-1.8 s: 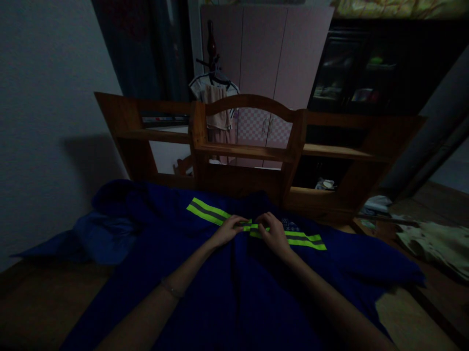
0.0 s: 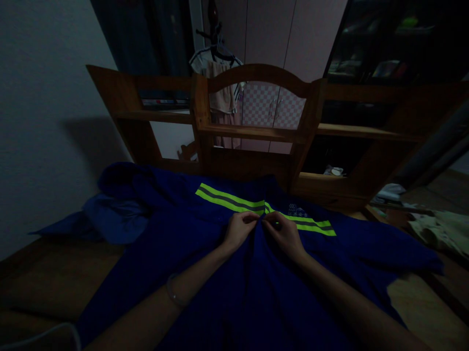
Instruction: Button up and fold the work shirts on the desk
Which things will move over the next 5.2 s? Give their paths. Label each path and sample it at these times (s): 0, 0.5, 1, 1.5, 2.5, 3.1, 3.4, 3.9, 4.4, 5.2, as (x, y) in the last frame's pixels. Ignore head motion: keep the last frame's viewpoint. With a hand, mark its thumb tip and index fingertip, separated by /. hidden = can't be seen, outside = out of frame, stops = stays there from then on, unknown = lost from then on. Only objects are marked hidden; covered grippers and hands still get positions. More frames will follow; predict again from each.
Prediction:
right hand: (266, 222)/(265, 221) (265, 223)/(263, 222) (264, 221)/(264, 218) (266, 220)/(265, 221) (268, 220)/(267, 221) (267, 222)/(265, 219) (268, 221)/(265, 219) (267, 222)/(263, 220) (267, 223)/(264, 221) (290, 225)/(289, 215)

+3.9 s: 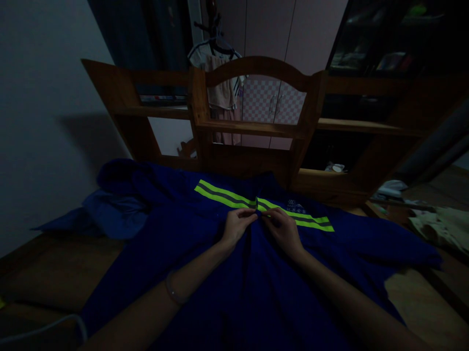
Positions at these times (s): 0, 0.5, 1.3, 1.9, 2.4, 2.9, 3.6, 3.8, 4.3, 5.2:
dark blue work shirt with neon stripes: (254, 259) (253, 259) (250, 262) (250, 264) (244, 257) (250, 255) (250, 251) (253, 253) (255, 250) (258, 255)
left hand: (259, 215)/(257, 211) (259, 215)/(256, 212) (258, 217)/(257, 213) (266, 216)/(266, 209) (262, 215)/(260, 205) (257, 252)/(259, 234) (254, 244)/(251, 240) (259, 241)/(255, 239) (260, 234)/(262, 229) (267, 234)/(265, 234)
right hand: (266, 217)/(261, 215) (265, 219)/(263, 216) (287, 220)/(286, 209) unknown

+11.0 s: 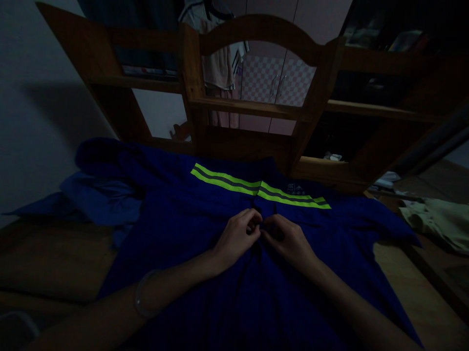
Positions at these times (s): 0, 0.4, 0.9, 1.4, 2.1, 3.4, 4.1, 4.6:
dark blue work shirt with neon stripes: (255, 248) (254, 248) (255, 248) (255, 248) (255, 248) (248, 265) (253, 247) (257, 238)
left hand: (257, 227)/(264, 225) (258, 228)/(264, 223) (255, 230)/(263, 225) (258, 231)/(261, 225) (257, 232)/(262, 227) (167, 201)/(151, 188) (180, 167)/(186, 161) (217, 170)/(217, 168)
right hand: (265, 232)/(265, 228) (266, 232)/(265, 229) (267, 233)/(264, 230) (267, 229)/(264, 229) (267, 231)/(265, 231) (353, 257)/(371, 271) (337, 202)/(337, 204) (325, 189)/(326, 194)

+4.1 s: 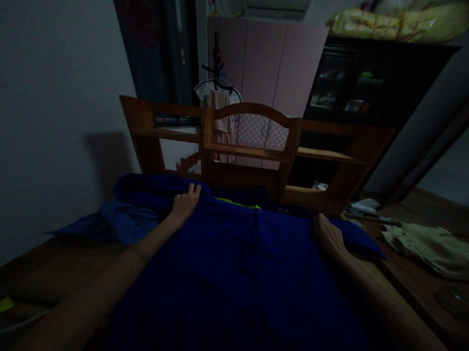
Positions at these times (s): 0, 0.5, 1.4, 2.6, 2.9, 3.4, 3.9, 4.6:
dark blue work shirt with neon stripes: (251, 261) (254, 253) (254, 251) (255, 254) stops
left hand: (196, 194)/(199, 190) (223, 196)/(222, 195) (261, 241)/(258, 241) (261, 233)/(256, 236) (259, 232)/(256, 232) (253, 252)/(257, 243) (254, 249)/(254, 248) (257, 245)/(255, 245)
right hand: (316, 221)/(317, 224) (304, 211)/(306, 215) (274, 247)/(266, 249) (269, 252)/(257, 245) (267, 243)/(259, 238) (290, 220)/(284, 217) (262, 245)/(259, 247) (264, 244)/(260, 243)

